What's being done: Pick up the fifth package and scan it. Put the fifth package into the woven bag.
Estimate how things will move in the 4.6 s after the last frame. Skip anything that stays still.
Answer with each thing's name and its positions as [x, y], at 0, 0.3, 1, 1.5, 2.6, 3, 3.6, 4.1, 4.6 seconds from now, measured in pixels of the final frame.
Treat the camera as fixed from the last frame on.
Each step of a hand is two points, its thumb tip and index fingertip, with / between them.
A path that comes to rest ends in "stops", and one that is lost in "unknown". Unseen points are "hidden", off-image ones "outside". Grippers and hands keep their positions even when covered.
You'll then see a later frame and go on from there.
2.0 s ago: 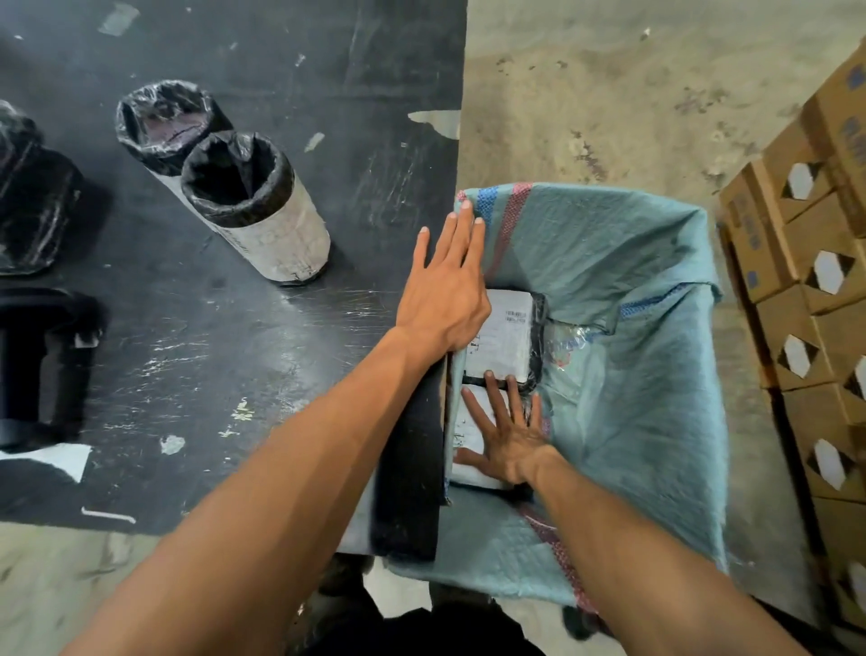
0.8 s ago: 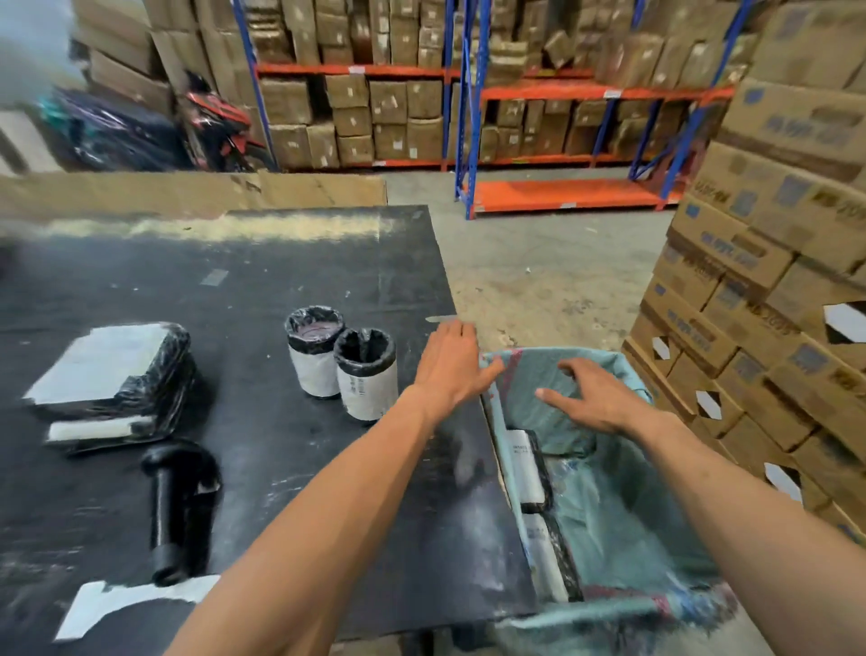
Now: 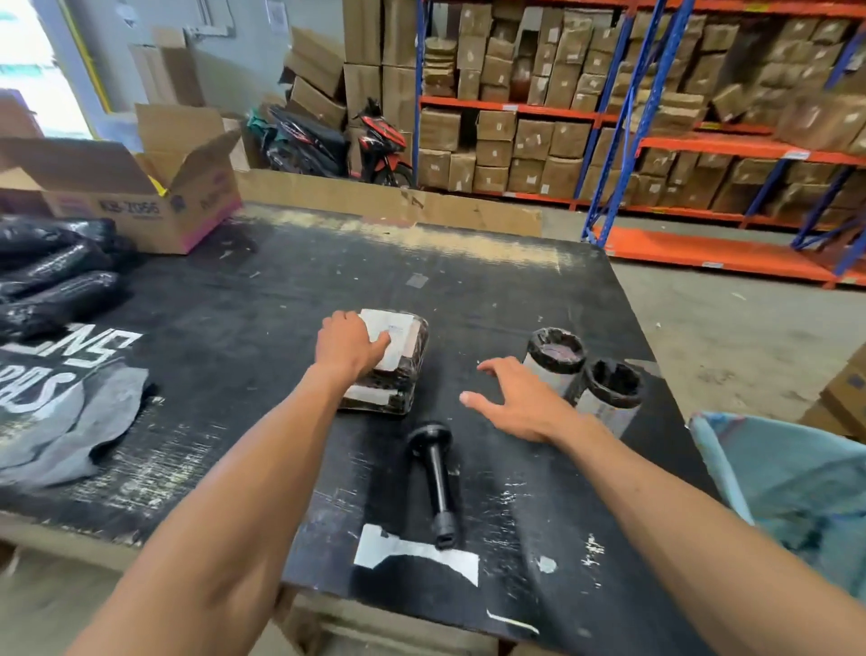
flat black-wrapped package with white label: [386, 342] [387, 346] [403, 349] [398, 342] [376, 323] [344, 335] [421, 346] [694, 377] [842, 501]
black handheld barcode scanner: [437, 476] [439, 484] [488, 387] [479, 354] [474, 387] [425, 477] [427, 468] stops
left hand: [383, 329]/[348, 325] [383, 338]/[333, 326] [403, 342]/[381, 298] [410, 335]/[375, 291] [385, 318]/[341, 280] [349, 330]/[301, 292] [425, 337]/[394, 300] [714, 319]/[705, 310] [784, 451]/[740, 421]
right hand: [462, 396]/[480, 369] [401, 454]/[440, 408] [464, 363]/[475, 340] [448, 295]/[466, 290] [439, 331]/[464, 321] [394, 423]/[422, 416] [478, 366]/[504, 342] [710, 402]/[773, 341] outside

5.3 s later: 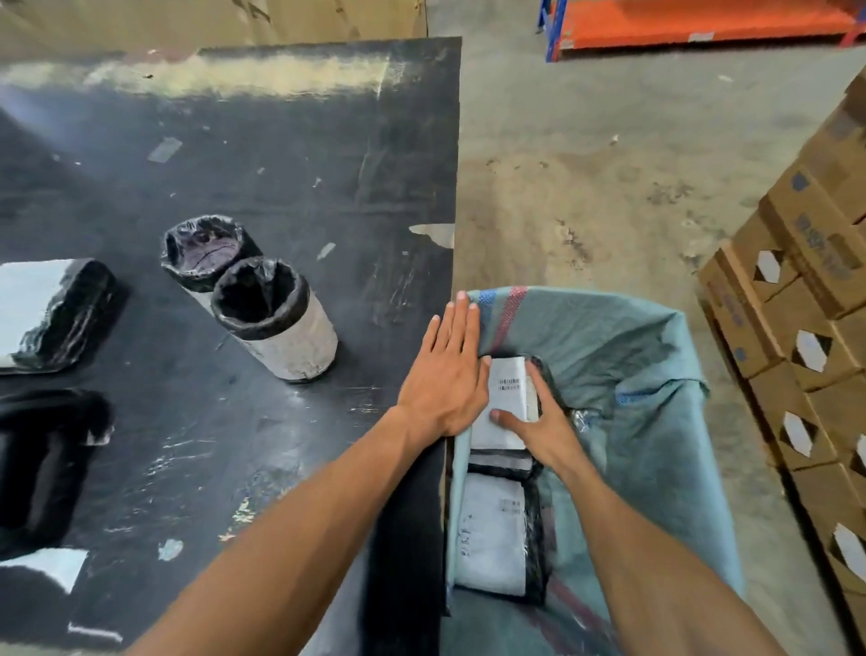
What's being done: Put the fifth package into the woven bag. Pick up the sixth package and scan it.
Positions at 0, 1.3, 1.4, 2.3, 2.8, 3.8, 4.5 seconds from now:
flat black-wrapped package with white label: [503, 404] [501, 425] [504, 436] stops
flat black-wrapped package with white label: [47, 315] [47, 315] [47, 315] [47, 315] [80, 306] [55, 316] [21, 325]
black handheld barcode scanner: [24, 460] [24, 460] [24, 460] [24, 460] [24, 460] outside outside
left hand: [482, 353]/[466, 302] [489, 357]/[470, 305] [489, 359]/[469, 307] [131, 244]/[118, 229] outside outside outside
right hand: [491, 416]/[523, 365] [506, 433]/[537, 390] [514, 438]/[551, 395] [174, 276]/[248, 227] outside/[73, 333] outside outside

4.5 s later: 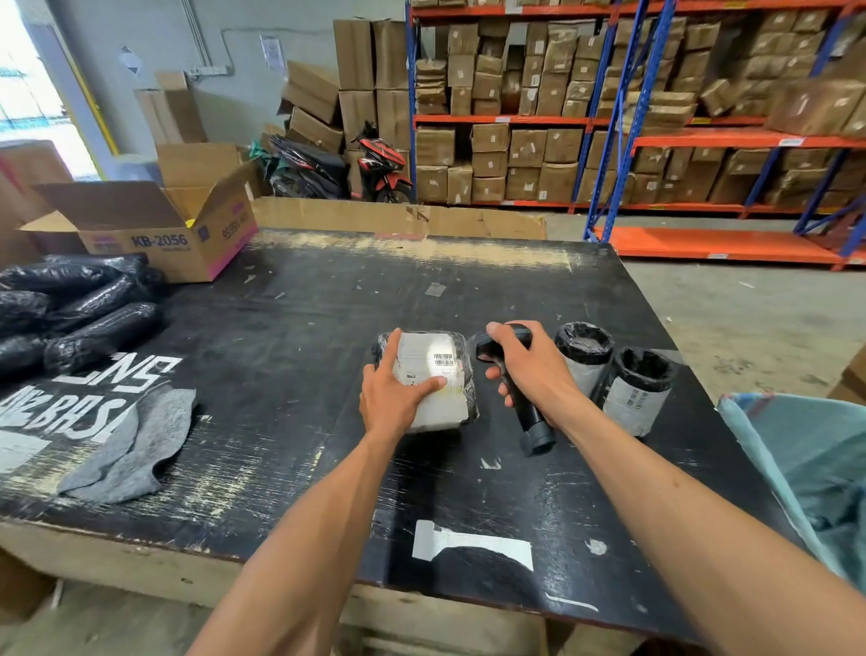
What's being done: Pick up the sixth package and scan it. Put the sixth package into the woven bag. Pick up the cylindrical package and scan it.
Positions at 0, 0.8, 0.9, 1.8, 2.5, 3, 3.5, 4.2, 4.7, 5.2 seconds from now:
flat black-wrapped package with white label: [426, 380] [427, 367] [425, 363] [571, 347] outside [815, 577] [785, 599] [797, 599] [837, 596] hidden
black handheld barcode scanner: [520, 390] [539, 435] [538, 460] [539, 483] stops
left hand: [447, 377]/[398, 328] [444, 360]/[387, 323] [441, 356]/[382, 322] [568, 316]/[531, 287] outside/[813, 391] [803, 470]/[755, 425] [798, 470]/[753, 424] [795, 472]/[753, 426] [808, 454]/[776, 444] [647, 333]/[631, 307]
right hand: [489, 324]/[497, 332] [504, 378]/[525, 379] [506, 403]/[531, 406] [608, 355]/[636, 305] outside [818, 572]/[800, 527] [771, 593]/[760, 542] [767, 591]/[761, 551] [826, 519]/[844, 494] [668, 373]/[687, 365]

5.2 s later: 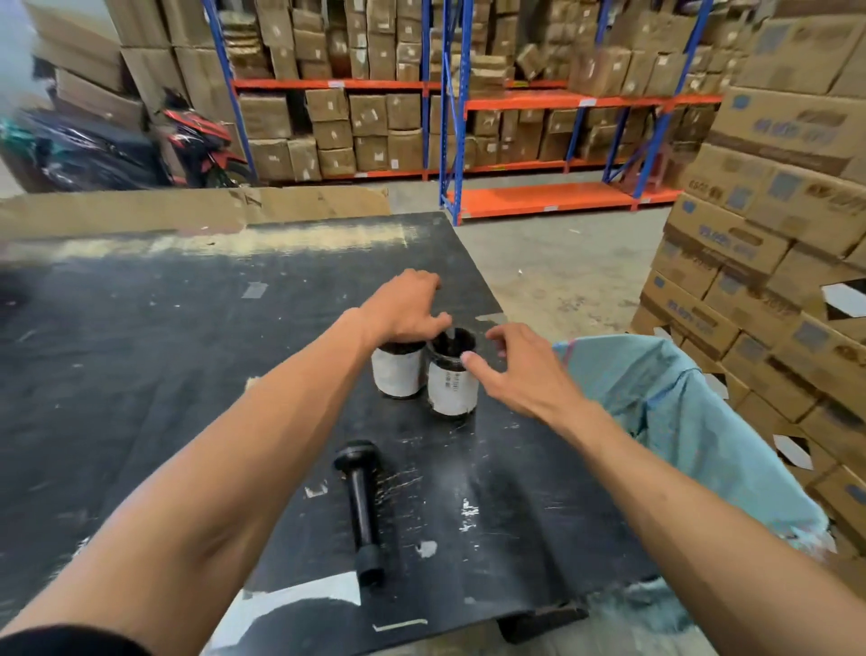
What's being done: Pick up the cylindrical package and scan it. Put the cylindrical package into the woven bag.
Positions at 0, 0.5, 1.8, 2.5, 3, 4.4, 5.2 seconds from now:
black cylindrical package with white label: [398, 365] [398, 356] [286, 389] [305, 376] [302, 372] [567, 262] [639, 419]
black handheld barcode scanner: [363, 503] [363, 509] [354, 415] [374, 403] [368, 402] [395, 463] [395, 463]
left hand: [446, 313]/[432, 287] [413, 361]/[420, 313] [285, 396]/[281, 361] [303, 382]/[298, 346] [301, 374]/[294, 340] [518, 264]/[535, 250] [564, 355]/[539, 338]
right hand: [464, 355]/[486, 339] [332, 468]/[372, 424] [318, 366]/[334, 347] [338, 352]/[357, 330] [329, 354]/[354, 329] [567, 261]/[596, 243] [640, 413]/[661, 395]

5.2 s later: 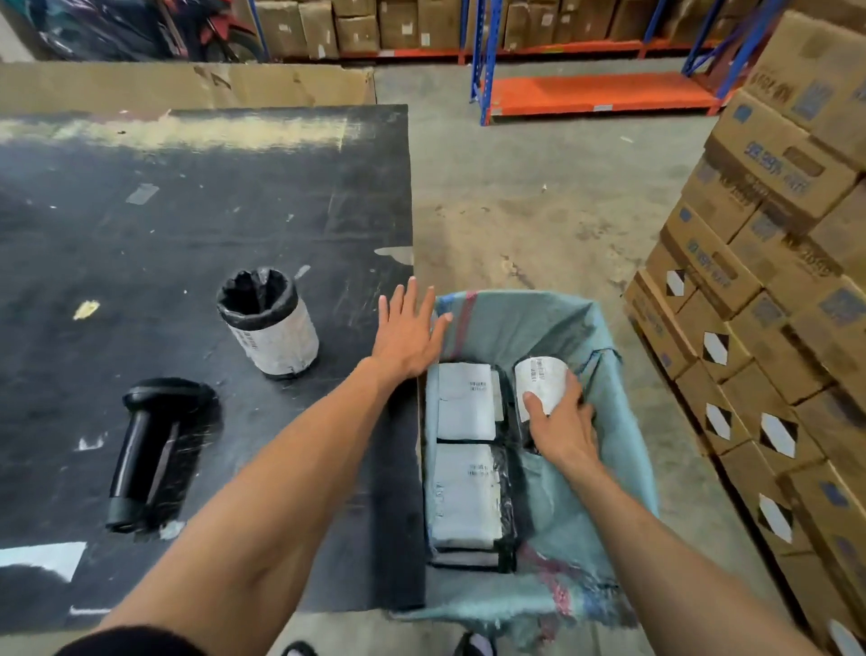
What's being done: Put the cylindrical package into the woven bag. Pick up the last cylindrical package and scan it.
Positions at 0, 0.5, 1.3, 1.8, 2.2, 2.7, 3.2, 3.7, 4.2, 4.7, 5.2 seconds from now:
black cylindrical package with white label: [541, 396] [530, 412] [524, 420] [526, 420] [529, 429] stops
black cylindrical package with white label: [269, 322] [269, 322] [269, 322] [269, 322] [269, 322] [254, 349] [152, 322] [108, 309] [85, 316] [72, 316] [65, 315]
black handheld barcode scanner: [146, 446] [146, 446] [146, 446] [146, 446] [146, 446] [146, 446] [163, 442] [75, 401] [47, 409] [97, 405] [200, 460]
left hand: [443, 313]/[428, 288] [448, 322]/[446, 289] [424, 323]/[436, 286] [439, 321]/[439, 289] [407, 336]/[420, 296] [235, 359]/[304, 337] [135, 365]/[163, 313] [108, 349]/[120, 291] [98, 352]/[112, 299] [102, 349]/[107, 289] [114, 350]/[111, 288]
right hand: [532, 393]/[572, 374] [518, 412]/[549, 392] [515, 416]/[544, 400] [521, 402]/[546, 386] [491, 375]/[525, 353] [127, 436]/[210, 383] [146, 421]/[168, 374] [35, 331]/[101, 297] [13, 337]/[74, 299] [57, 342]/[122, 304] [176, 412]/[227, 382]

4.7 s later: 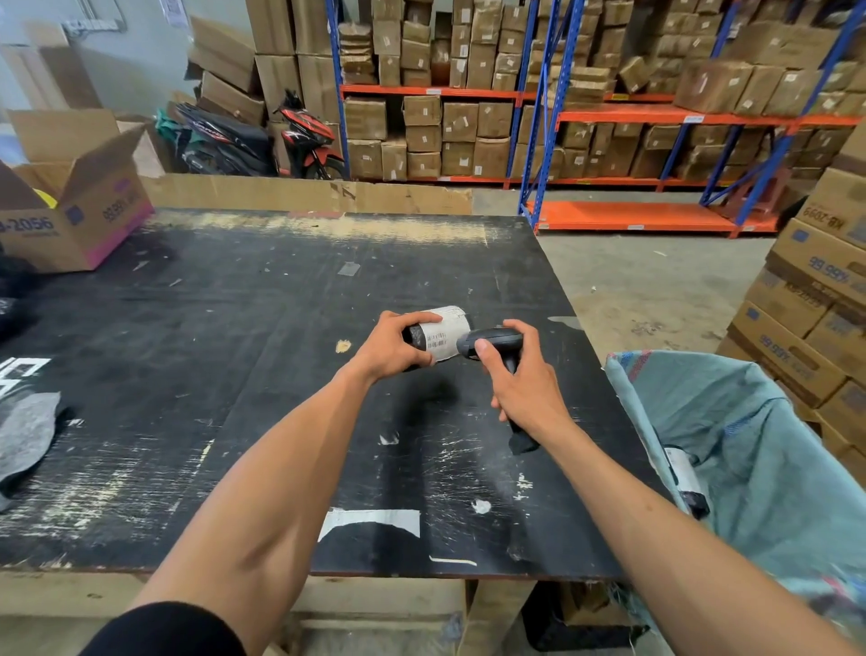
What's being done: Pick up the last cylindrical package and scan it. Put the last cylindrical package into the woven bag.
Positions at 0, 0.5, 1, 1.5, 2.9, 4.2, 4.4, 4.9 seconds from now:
black cylindrical package with white label: [438, 334] [455, 330] [580, 319] [751, 400] [703, 528] [725, 533] [725, 533] hidden
black handheld barcode scanner: [506, 384] [497, 453] [497, 443] [497, 443] [497, 443] [497, 443] [497, 451] [557, 412]
left hand: [431, 362]/[439, 321] [447, 362]/[451, 319] [569, 355]/[551, 294] [667, 400]/[646, 359] [653, 395]/[621, 364] [461, 372]/[447, 355] [451, 432]/[430, 405] [455, 431]/[434, 404]
right hand: [479, 342]/[501, 324] [478, 414]/[502, 397] [596, 323]/[614, 324] [738, 401]/[762, 386] [693, 549]/[716, 526] [532, 400]/[551, 378] [475, 428]/[511, 388] [549, 398]/[572, 358]

